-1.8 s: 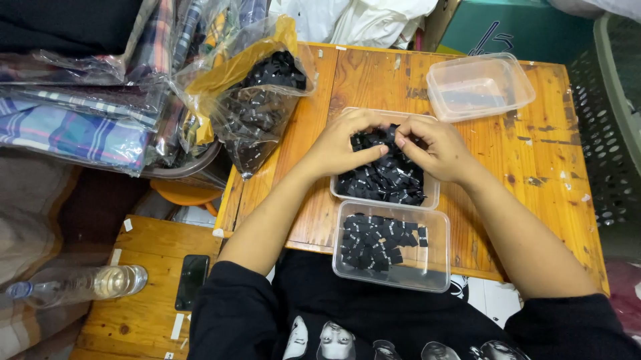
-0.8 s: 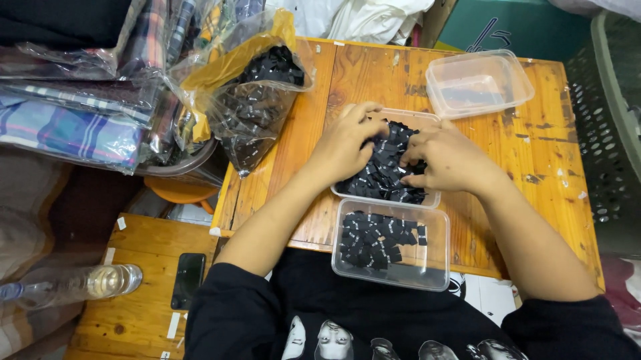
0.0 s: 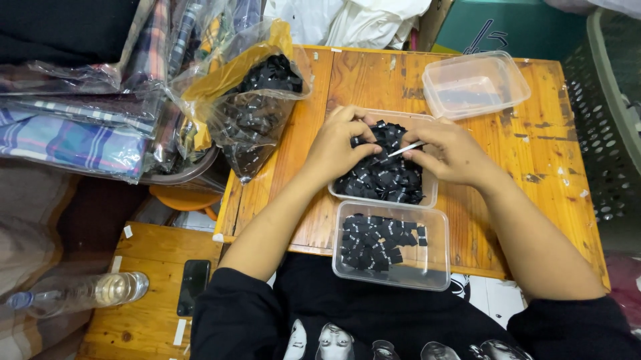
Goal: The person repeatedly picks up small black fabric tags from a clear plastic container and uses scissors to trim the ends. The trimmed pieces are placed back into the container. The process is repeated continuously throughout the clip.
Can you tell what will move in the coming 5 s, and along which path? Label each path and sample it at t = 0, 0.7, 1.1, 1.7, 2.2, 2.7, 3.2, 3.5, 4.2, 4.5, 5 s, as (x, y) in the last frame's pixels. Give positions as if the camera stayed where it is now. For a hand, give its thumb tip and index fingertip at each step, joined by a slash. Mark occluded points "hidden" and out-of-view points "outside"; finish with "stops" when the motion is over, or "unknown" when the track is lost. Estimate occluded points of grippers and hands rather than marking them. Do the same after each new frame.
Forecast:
small black thread snips: (406, 149) (429, 118) (430, 111) (431, 282) (432, 272) (434, 242) (435, 232) (428, 246) (419, 250) (417, 249) (415, 248)
small black fabric tag: (361, 142) (369, 141) (381, 153) (396, 231) (394, 254) (398, 252) (401, 245) (397, 243) stops
left hand: (377, 150)/(372, 143) (369, 133)/(376, 135) (379, 148)/(385, 147) (389, 232)/(396, 223) (392, 252)/(400, 258) (398, 257)/(392, 227) (402, 254)/(404, 242) (395, 250)/(400, 242) (397, 244)/(402, 243) stops
right hand: (404, 156)/(402, 147) (419, 124)/(434, 127) (440, 125)/(415, 125) (418, 232)/(454, 251) (437, 307)/(405, 246) (406, 254)/(406, 258) (400, 236)/(401, 240) (441, 236)/(413, 264) (429, 238)/(418, 272) stops

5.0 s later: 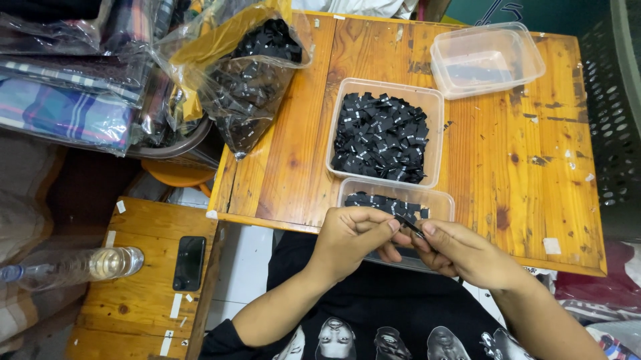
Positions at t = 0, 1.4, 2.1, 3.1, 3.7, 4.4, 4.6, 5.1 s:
small black thread snips: (416, 230) (414, 231) (415, 231) (445, 210) (450, 200) (447, 201) (444, 207) (455, 202)
left hand: (399, 226)/(405, 227) (397, 226)/(402, 227) (397, 226)/(402, 227) (396, 225)/(403, 224) (408, 239)/(409, 229) (400, 230)/(404, 231) (400, 230)/(404, 233) (395, 231)/(400, 231)
right hand: (429, 219)/(422, 254) (427, 222)/(421, 255) (427, 221)/(421, 253) (431, 222)/(412, 220) (418, 212)/(411, 212) (418, 212)/(411, 205) (409, 218)/(406, 212) (424, 211)/(417, 212)

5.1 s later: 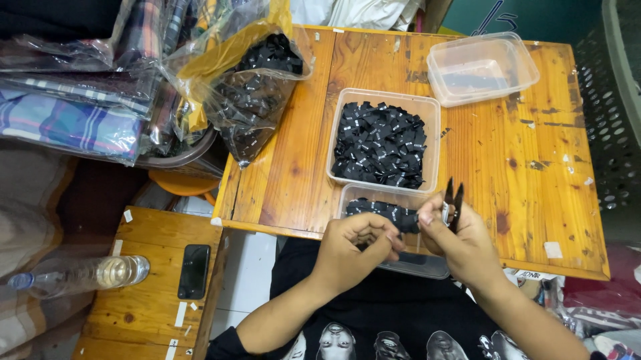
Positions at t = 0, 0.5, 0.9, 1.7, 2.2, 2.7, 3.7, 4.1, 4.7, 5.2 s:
small black thread snips: (452, 207) (440, 221) (448, 228) (445, 235) (449, 227) (420, 240) (416, 244) stops
small black fabric tag: (409, 225) (406, 233) (407, 234) (406, 247) (407, 243) (399, 242) stops
left hand: (393, 235)/(398, 235) (400, 234)/(398, 236) (404, 237)/(403, 239) (409, 252)/(408, 254) (408, 250)/(404, 252) (397, 246)/(394, 254) stops
right hand: (422, 216)/(415, 217) (411, 233)/(411, 241) (411, 236)/(410, 239) (410, 242)/(408, 244) (414, 234)/(412, 241) (428, 235)/(429, 268) (419, 232)/(439, 270) (418, 234)/(428, 270) (415, 233)/(426, 271) (415, 235)/(433, 267)

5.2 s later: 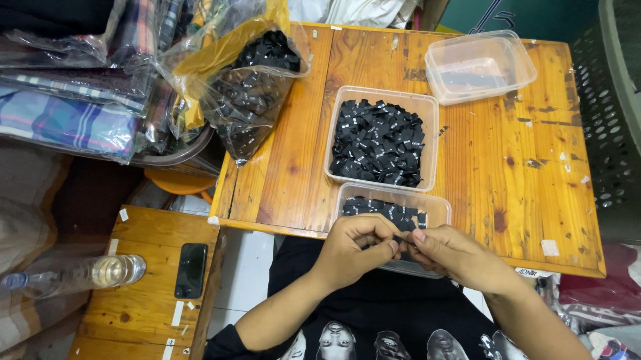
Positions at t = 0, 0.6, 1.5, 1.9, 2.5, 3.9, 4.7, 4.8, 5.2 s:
small black thread snips: (414, 242) (413, 242) (413, 242) (418, 236) (434, 235) (414, 140) stops
left hand: (396, 245)/(397, 253) (397, 244)/(396, 252) (397, 243)/(396, 251) (392, 229)/(395, 236) (344, 186)/(345, 189) (353, 143)/(354, 140) (359, 156)/(366, 138) (365, 169)/(365, 149) (371, 174)/(372, 160)
right hand: (413, 233)/(432, 265) (415, 232)/(432, 264) (414, 232)/(432, 265) (426, 224)/(432, 260) (443, 224)/(443, 260) (398, 147)/(404, 140) (402, 144)/(396, 136) stops

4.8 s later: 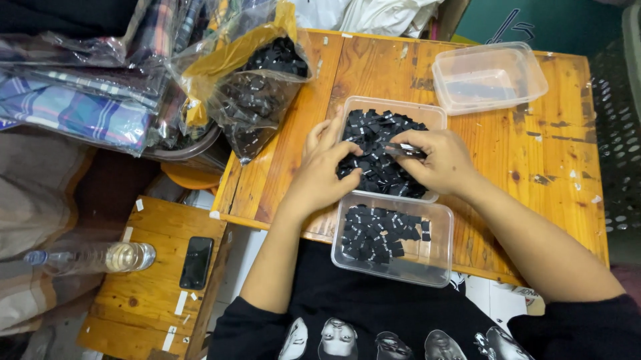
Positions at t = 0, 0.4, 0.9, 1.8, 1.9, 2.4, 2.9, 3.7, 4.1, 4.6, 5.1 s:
small black thread snips: (408, 151) (407, 152) (407, 152) (412, 152) (411, 153) (423, 143) (438, 127) (419, 184) (393, 191) stops
small black fabric tag: hidden hidden hidden (384, 153) (384, 154) (398, 148) (410, 138) (386, 199) (376, 190) stops
left hand: (358, 174)/(359, 154) (365, 179)/(367, 165) (364, 176)/(367, 173) (376, 164)/(379, 166) (377, 165)/(380, 165) (373, 159)/(373, 162) (365, 149)/(372, 148) (384, 209)/(383, 197) (372, 193)/(375, 185) (372, 194)/(377, 191) (370, 188)/(375, 186)
right hand: (394, 151)/(388, 145) (393, 152)/(387, 146) (395, 151)/(389, 148) (394, 151)/(390, 148) (393, 152)/(387, 149) (401, 147)/(395, 146) (410, 137)/(407, 138) (388, 194)/(387, 199) (401, 181)/(404, 220) (394, 181)/(412, 221) (392, 178)/(411, 217)

